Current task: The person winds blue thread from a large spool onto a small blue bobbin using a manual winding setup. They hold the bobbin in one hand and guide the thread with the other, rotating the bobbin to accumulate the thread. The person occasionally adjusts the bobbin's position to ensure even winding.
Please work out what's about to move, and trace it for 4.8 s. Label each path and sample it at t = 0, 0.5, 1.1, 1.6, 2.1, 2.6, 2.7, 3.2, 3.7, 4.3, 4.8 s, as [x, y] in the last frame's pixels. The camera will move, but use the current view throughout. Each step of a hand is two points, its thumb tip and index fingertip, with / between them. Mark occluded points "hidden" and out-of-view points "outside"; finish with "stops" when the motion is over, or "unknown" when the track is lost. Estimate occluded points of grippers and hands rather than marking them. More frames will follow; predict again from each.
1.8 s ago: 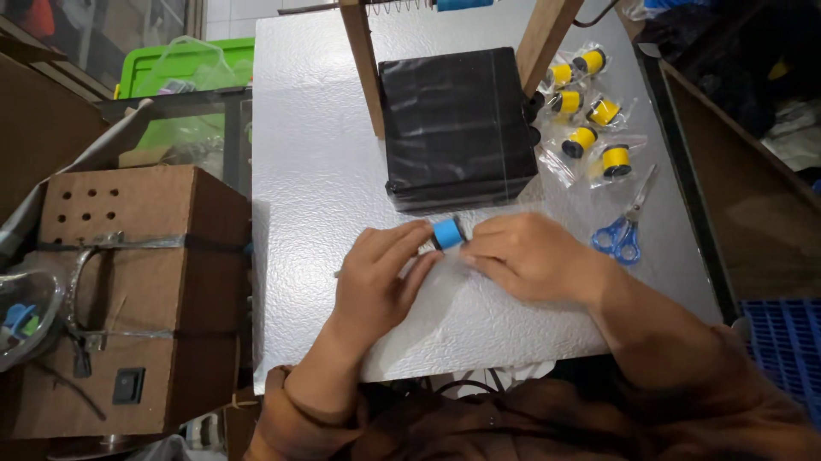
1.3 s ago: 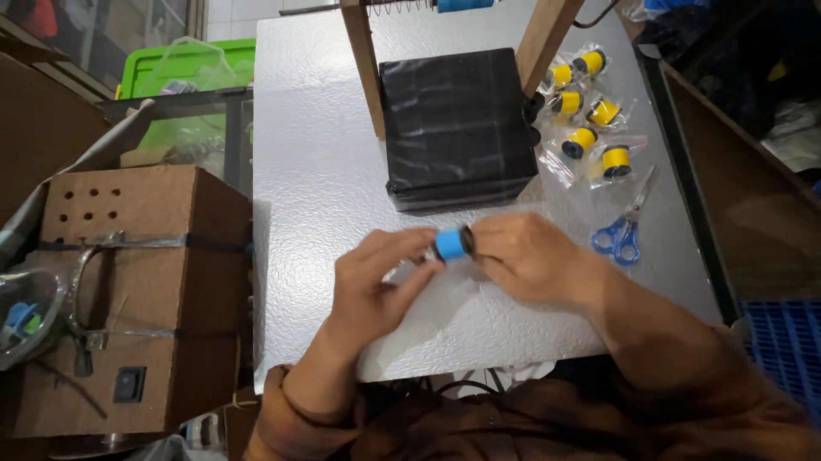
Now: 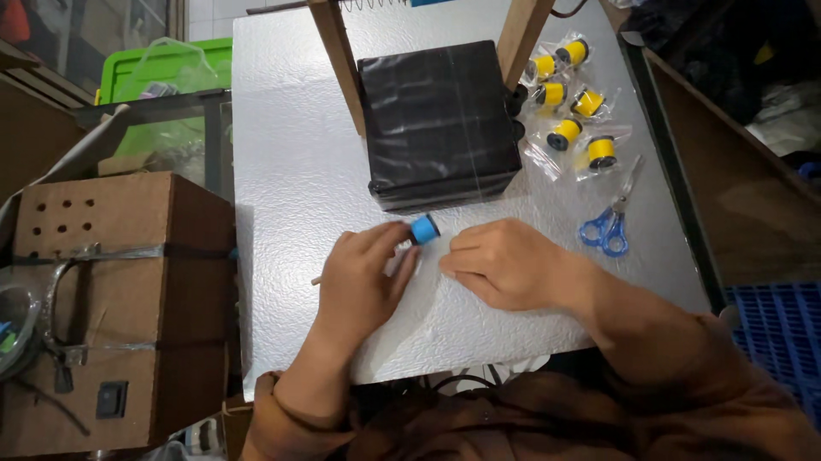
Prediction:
small blue thread bobbin on metal rod: [423, 229] [428, 231] [428, 231] [422, 229] [421, 229] [416, 225] [438, 252] [438, 250] [431, 236] [438, 253] [433, 240]
left hand: [416, 250]/[414, 232] [419, 251]/[413, 229] [420, 253]/[420, 232] [415, 248]/[413, 229] [416, 249]/[412, 228] [411, 244]/[407, 223] [428, 270]/[430, 246] [430, 270]/[430, 249] [424, 256]/[418, 232] [430, 273]/[430, 249] [428, 258]/[427, 235]
right hand: [448, 267]/[457, 280] [447, 267]/[457, 279] [450, 261]/[458, 272] [453, 255]/[468, 270] [455, 257]/[468, 272] [448, 265]/[462, 281] [456, 256]/[462, 269] [448, 266]/[464, 279] [448, 260]/[465, 272] [453, 253]/[466, 271] [455, 259]/[473, 273]

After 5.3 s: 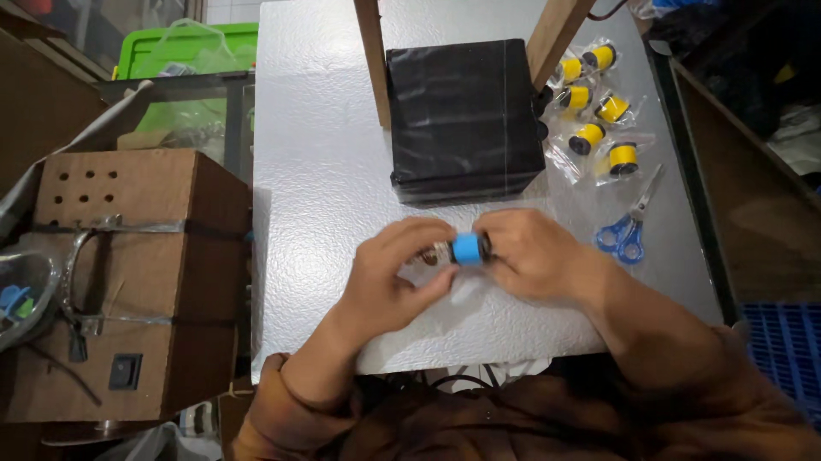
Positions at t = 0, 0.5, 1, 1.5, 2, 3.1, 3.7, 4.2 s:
small blue thread bobbin on metal rod: [468, 248] [496, 262] [474, 220] [477, 249] [468, 246] [458, 212] [441, 191] [440, 202]
left hand: [458, 270]/[457, 238] [475, 283]/[475, 257] [463, 234]/[467, 206] [462, 260]/[465, 235] [453, 255]/[459, 231] [446, 229]/[446, 199] [435, 213]/[429, 182] [431, 224]/[427, 166]
right hand: [474, 254]/[485, 268] [495, 226]/[486, 235] [495, 222]/[511, 244] [490, 217]/[496, 236] [483, 225]/[485, 240] [473, 246]/[483, 258] [474, 250]/[476, 262] [473, 244]/[484, 259]

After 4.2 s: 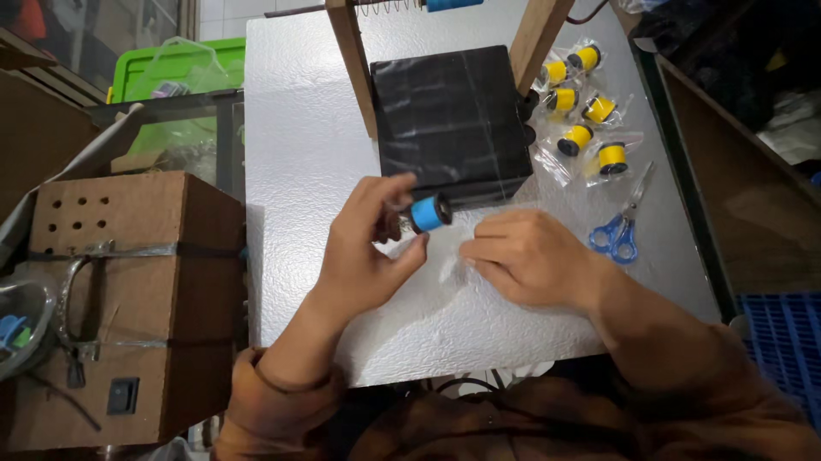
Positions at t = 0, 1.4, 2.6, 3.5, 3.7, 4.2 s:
small blue thread bobbin on metal rod: [428, 213] [420, 180] [437, 207] [466, 259] [433, 217] [445, 222]
black box winding stand with wooden posts: [450, 124] [443, 101] stops
left hand: [421, 235]/[413, 178] [419, 202]/[409, 179] [434, 238]/[426, 205] [449, 283]/[452, 254] [422, 242]/[419, 216] [434, 250]/[428, 224]
right hand: [465, 252]/[476, 267] [495, 156]/[498, 119] [465, 245]/[466, 253] [472, 225]/[469, 229] [466, 248]/[471, 263] [470, 244]/[479, 260]

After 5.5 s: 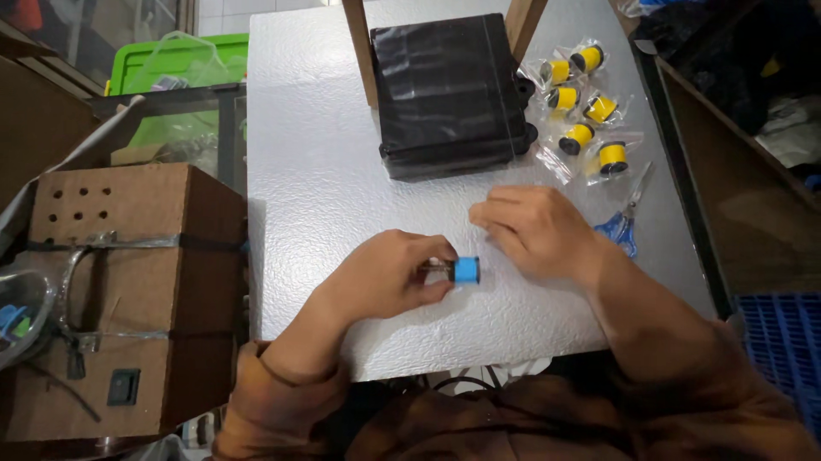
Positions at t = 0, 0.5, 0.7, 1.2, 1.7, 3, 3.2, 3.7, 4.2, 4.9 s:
small blue thread bobbin on metal rod: [466, 270] [467, 273] [457, 229] [461, 231] [455, 224] [471, 270] [444, 221] [441, 222] [442, 235] [467, 272]
left hand: [445, 288]/[444, 264] [448, 291]/[451, 266] [446, 254]/[442, 225] [450, 254]/[447, 226] [445, 247]/[441, 217] [454, 290]/[454, 264] [431, 243]/[427, 220] [432, 245]/[433, 221] [430, 257]/[432, 233] [445, 289]/[458, 266]
right hand: [478, 219]/[483, 230] [476, 226]/[480, 239] [472, 237]/[475, 248] [471, 241]/[481, 253] [465, 243]/[478, 257] [468, 228]/[479, 244] [464, 248]/[486, 265] [467, 247]/[482, 263] [465, 246]/[482, 264] [473, 223]/[481, 239]

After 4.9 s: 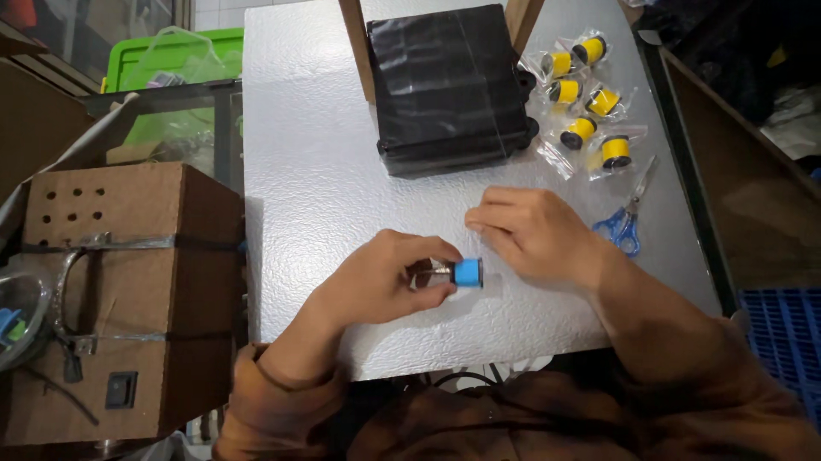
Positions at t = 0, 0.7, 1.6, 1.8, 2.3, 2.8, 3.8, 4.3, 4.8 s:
small blue thread bobbin on metal rod: [467, 271] [443, 227] [455, 233] [448, 242] [449, 239] [447, 237] [445, 221] [460, 236] [470, 263]
left hand: [445, 289]/[458, 266] [430, 250]/[432, 224] [443, 257]/[439, 231] [430, 262]/[430, 245] [435, 260]/[435, 241] [431, 262]/[431, 238] [433, 246]/[424, 219] [449, 265]/[441, 232] [456, 287]/[455, 257]
right hand: [473, 221]/[481, 238] [467, 252]/[477, 268] [474, 236]/[483, 255] [467, 240]/[485, 258] [468, 243]/[483, 260] [465, 244]/[470, 260] [462, 253]/[473, 265] [472, 242]/[470, 252] [468, 224]/[473, 239]

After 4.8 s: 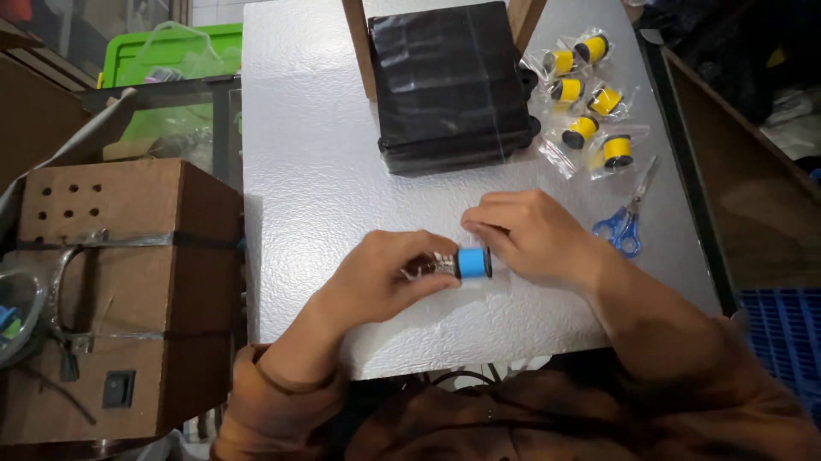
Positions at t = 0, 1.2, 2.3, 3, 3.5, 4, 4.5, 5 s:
small blue thread bobbin on metal rod: [472, 262] [456, 248] [442, 238] [442, 238] [441, 235] [443, 225] [454, 239] [459, 250]
left hand: [458, 287]/[457, 257] [439, 270]/[438, 243] [437, 257]/[437, 233] [433, 257]/[428, 238] [435, 254]/[429, 232] [439, 248]/[431, 220] [444, 260]/[445, 228] [449, 271]/[452, 238]
right hand: [470, 223]/[474, 239] [468, 240]/[479, 254] [459, 261]/[476, 274] [467, 254]/[479, 272] [468, 259]/[472, 275] [470, 252]/[487, 269] [474, 244]/[478, 257] [474, 235]/[473, 246]

